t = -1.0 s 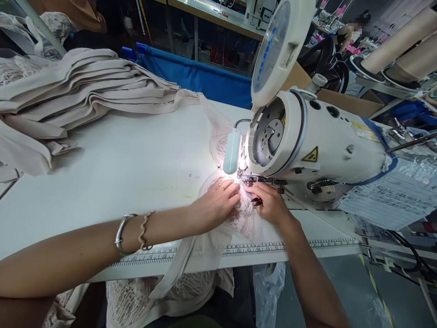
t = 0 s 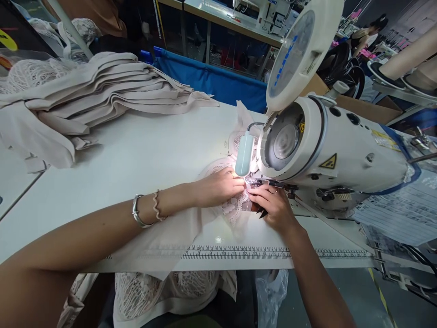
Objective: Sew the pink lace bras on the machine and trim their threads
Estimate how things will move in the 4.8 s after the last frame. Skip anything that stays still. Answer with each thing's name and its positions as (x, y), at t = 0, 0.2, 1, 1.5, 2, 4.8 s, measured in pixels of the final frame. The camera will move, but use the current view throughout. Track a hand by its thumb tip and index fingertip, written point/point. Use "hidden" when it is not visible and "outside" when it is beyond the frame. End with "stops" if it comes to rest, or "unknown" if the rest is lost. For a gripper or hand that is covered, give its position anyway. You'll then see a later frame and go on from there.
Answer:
pink lace bra: (231, 178) (231, 175) (227, 168) (225, 165) (224, 163) (210, 175)
left hand: (236, 186)/(234, 197) (238, 186)/(238, 194) (236, 188)/(241, 196) (240, 199)/(247, 204) (236, 192)/(247, 195) (215, 238)/(193, 255)

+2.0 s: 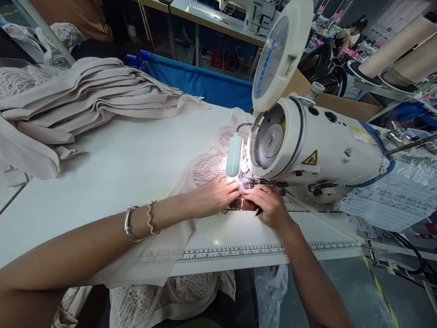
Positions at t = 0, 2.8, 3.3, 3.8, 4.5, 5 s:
pink lace bra: (217, 164) (201, 178) (201, 178) (209, 176) (211, 148) (211, 148)
pink lace bra: (165, 298) hidden (197, 274) (219, 266) (254, 236) (245, 236)
black thread snips: (258, 211) hidden hidden (235, 237) (258, 197) (250, 198)
left hand: (230, 192)/(241, 195) (211, 240)/(189, 259) (191, 234)/(211, 240) (159, 184)/(156, 162) (241, 229)/(251, 216) (240, 213)/(239, 193)

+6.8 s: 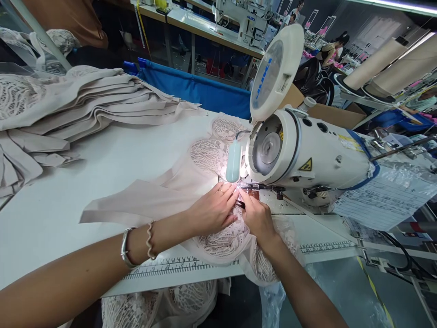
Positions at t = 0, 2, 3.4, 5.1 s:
pink lace bra: (210, 153) (210, 153) (210, 153) (182, 127)
pink lace bra: (244, 239) (241, 226) (243, 217) (242, 202)
black thread snips: (241, 204) (247, 210) (258, 212) (233, 243)
right hand: (246, 200)/(238, 190) (255, 210)/(239, 191) (258, 210)/(251, 203) (225, 235)/(221, 246)

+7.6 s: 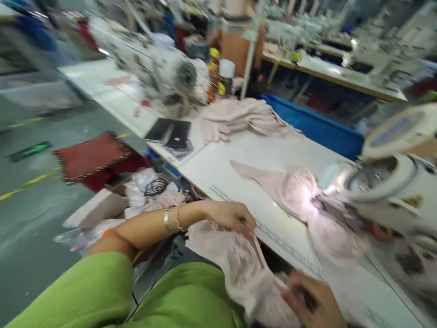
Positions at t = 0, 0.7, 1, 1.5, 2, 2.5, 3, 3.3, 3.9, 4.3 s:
pink lace bra: (244, 269) (266, 291) (266, 292) (312, 318) (286, 292) (278, 271) (277, 264) (273, 263) (283, 286) (287, 288)
black thread snips: (304, 296) (329, 287) (331, 292) outside (306, 308) outside (336, 304) (353, 313) (318, 304) (332, 307)
left hand: (261, 246)/(244, 242) (269, 233)/(247, 236) (271, 235)/(248, 237) (308, 271)/(308, 264) (291, 274)/(287, 277) (269, 243)/(273, 244) (267, 237)/(270, 239) (267, 236)/(265, 236) (297, 280)/(278, 280) (291, 278)/(278, 279)
right hand: (278, 288)/(284, 298) (319, 282)/(315, 298) (325, 292)/(315, 303) (340, 326)/outside (297, 288)/(287, 289) (321, 300)/(319, 311) (317, 281)/(313, 278) (328, 292)/(329, 305) (292, 285)/(302, 289) (311, 285)/(312, 294)

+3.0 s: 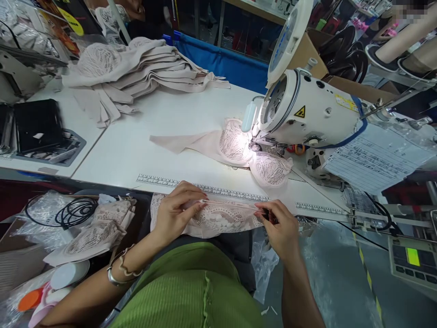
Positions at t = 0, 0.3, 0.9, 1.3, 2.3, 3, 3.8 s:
pink lace bra: (224, 217) (219, 219) (230, 231) (233, 231) (234, 230) (225, 229) (214, 233)
black thread snips: (270, 217) (278, 218) (258, 226) (265, 223) hidden (253, 228) (269, 215)
left hand: (205, 201)/(208, 201) (203, 200)/(204, 201) (235, 223)/(224, 230) (232, 223)/(222, 230) (245, 218)/(243, 226) (240, 212)/(239, 218) (197, 222)/(193, 217)
right hand: (257, 209)/(254, 208) (262, 214)/(265, 222) (239, 225)/(246, 222) (250, 217)/(252, 223) (258, 213)/(245, 220) (240, 228)/(242, 228) (261, 239)/(258, 247)

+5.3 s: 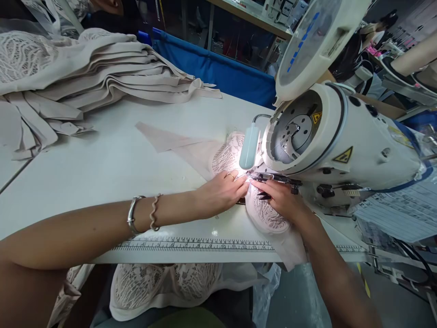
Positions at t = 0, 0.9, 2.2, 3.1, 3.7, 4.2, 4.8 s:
pink lace bra: (247, 182) (243, 180) (242, 182) (233, 167) (233, 166) (231, 167) (229, 163)
black thread snips: (264, 196) (260, 187) (257, 199) (261, 204) (263, 206) stops
right hand: (268, 191)/(250, 181) (256, 188)/(257, 188) (264, 194)/(248, 181) (264, 191)/(245, 187) (261, 192)/(246, 190) (260, 192)/(247, 192) (258, 193)/(249, 196)

